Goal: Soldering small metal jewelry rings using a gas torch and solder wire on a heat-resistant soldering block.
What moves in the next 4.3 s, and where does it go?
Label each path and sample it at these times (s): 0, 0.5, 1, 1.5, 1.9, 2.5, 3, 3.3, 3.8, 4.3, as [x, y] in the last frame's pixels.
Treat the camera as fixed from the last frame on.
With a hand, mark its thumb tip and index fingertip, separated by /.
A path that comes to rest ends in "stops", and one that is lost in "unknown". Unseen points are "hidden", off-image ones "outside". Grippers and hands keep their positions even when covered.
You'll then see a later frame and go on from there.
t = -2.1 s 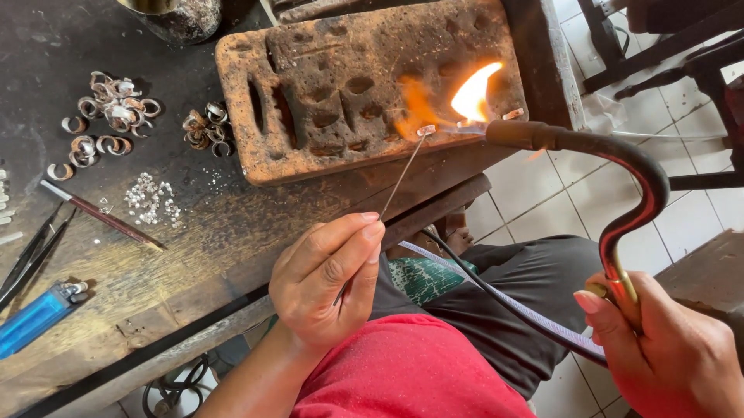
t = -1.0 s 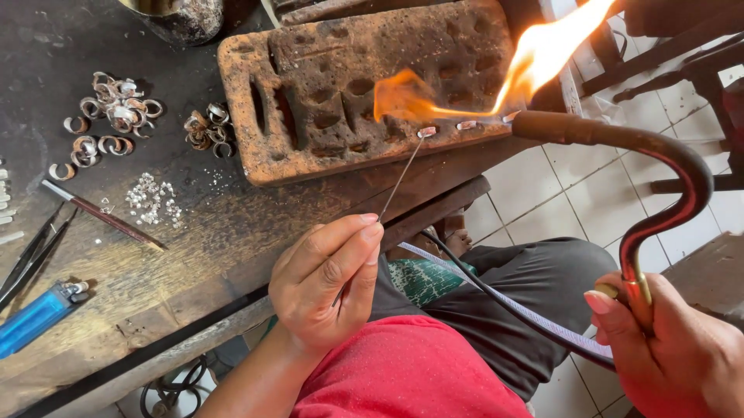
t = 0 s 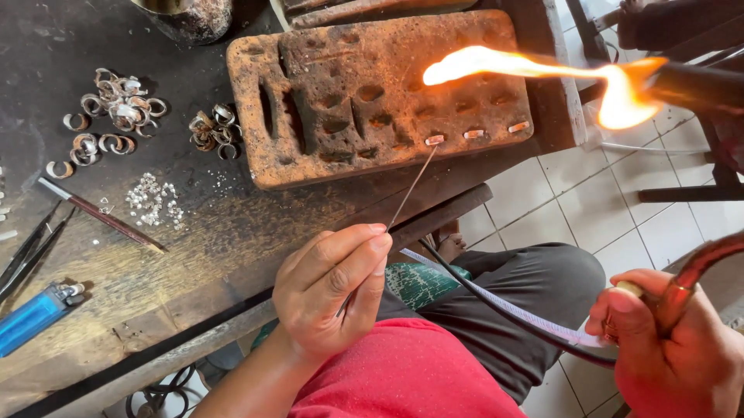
gas torch with curved neck: [715, 251] [686, 217] [602, 201] [608, 200] [616, 196] [606, 194] [644, 233] [643, 238] [663, 196] [678, 218]
thin metal soldering pick: [410, 190] [415, 191] [422, 190] [418, 185] [268, 209] [121, 223] [123, 281] [131, 281] [140, 259] [449, 185]
small silver ring: [435, 139] [435, 139] [435, 139] [431, 135] [309, 130] [201, 149] [196, 169] stops
left hand: [380, 256]/[385, 243] [388, 254]/[397, 240] [399, 250]/[406, 236] [393, 242]/[400, 229] [246, 267]/[248, 250] [130, 223]/[139, 208] [109, 291]/[117, 274] [130, 283]/[137, 269] [128, 287]/[140, 272] [409, 246]/[417, 229]
right hand: [622, 285]/[600, 314] [582, 275]/[569, 291] [546, 279]/[545, 283] [548, 278]/[546, 282] [548, 263]/[542, 284] [545, 258]/[541, 274] [599, 262]/[590, 271] [599, 266]/[591, 271] [596, 276]/[589, 278] [653, 305]/[650, 304]

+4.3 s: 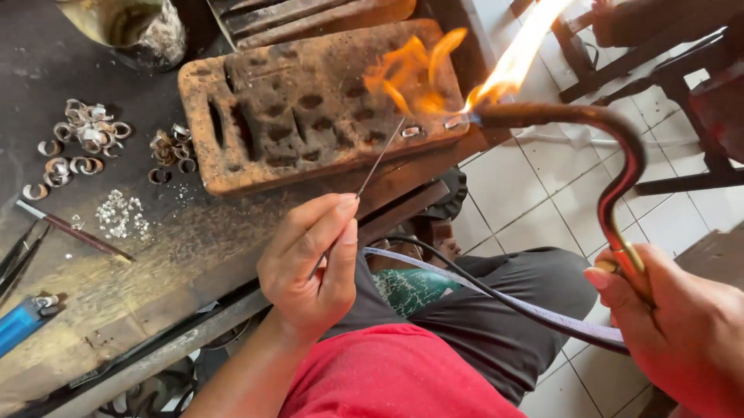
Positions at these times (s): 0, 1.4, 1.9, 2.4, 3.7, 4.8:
gas torch with curved neck: [620, 186] [631, 198] [632, 198] [629, 198] [618, 203] [615, 202]
left hand: [348, 223]/[352, 205] [335, 210]/[346, 194] [340, 210]/[348, 194] [341, 210]/[348, 195] [344, 224]/[351, 208] [348, 220]/[356, 205]
right hand: [604, 272]/[605, 272] [587, 282]/[582, 293] [584, 281]/[580, 283] [582, 282]/[578, 285] [577, 282]/[581, 283] [574, 280]/[579, 280]

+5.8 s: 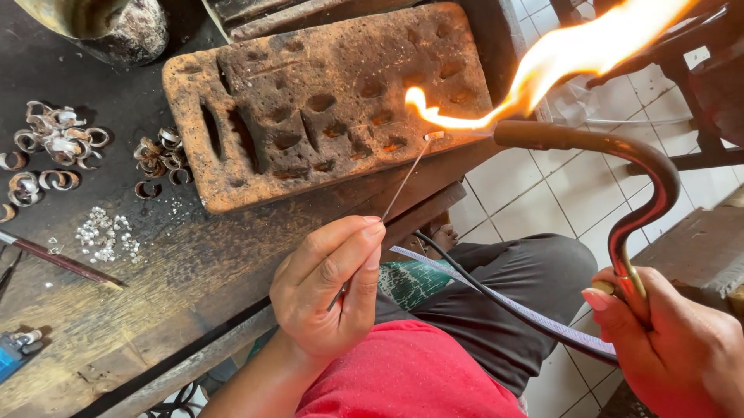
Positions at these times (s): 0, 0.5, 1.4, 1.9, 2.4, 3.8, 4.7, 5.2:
gas torch with curved neck: [645, 214] [649, 212] [636, 219] [641, 221] [627, 223] [651, 223] [660, 222] [662, 225]
right hand: [601, 293]/[601, 295] [603, 292]/[604, 295] [593, 304]/[599, 311] [590, 307]/[593, 304] [586, 310]/[587, 310] [591, 306]/[591, 302] [593, 303]/[593, 302] [607, 305]/[605, 302]

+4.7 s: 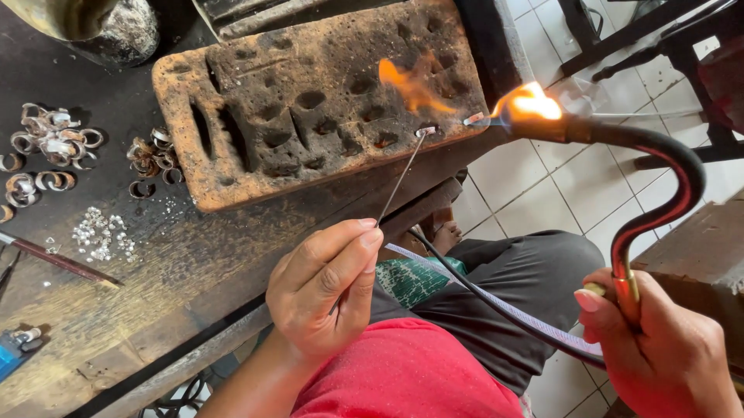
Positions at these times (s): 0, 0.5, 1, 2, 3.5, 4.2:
gas torch with curved neck: [658, 217] [660, 220] [701, 221] [654, 221] [643, 221] [639, 222]
right hand: [590, 300]/[591, 299] [603, 302]/[602, 298] [619, 297]/[613, 306] [603, 300]/[601, 301] [591, 302]/[590, 297] [589, 302]/[589, 297]

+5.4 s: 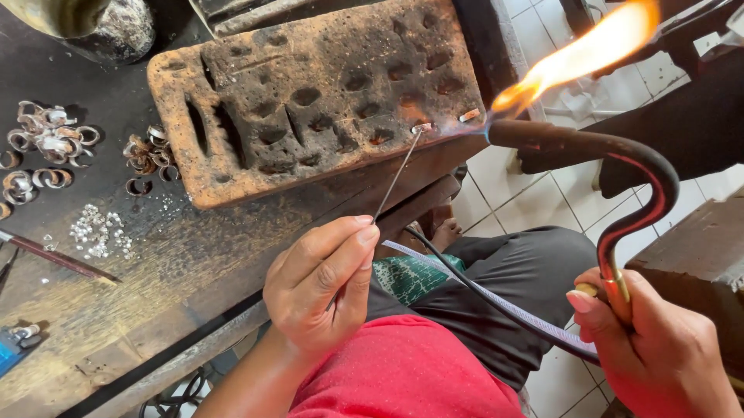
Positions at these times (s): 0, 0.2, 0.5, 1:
gas torch with curved neck: [637, 218] [671, 215] [644, 217] [677, 215]

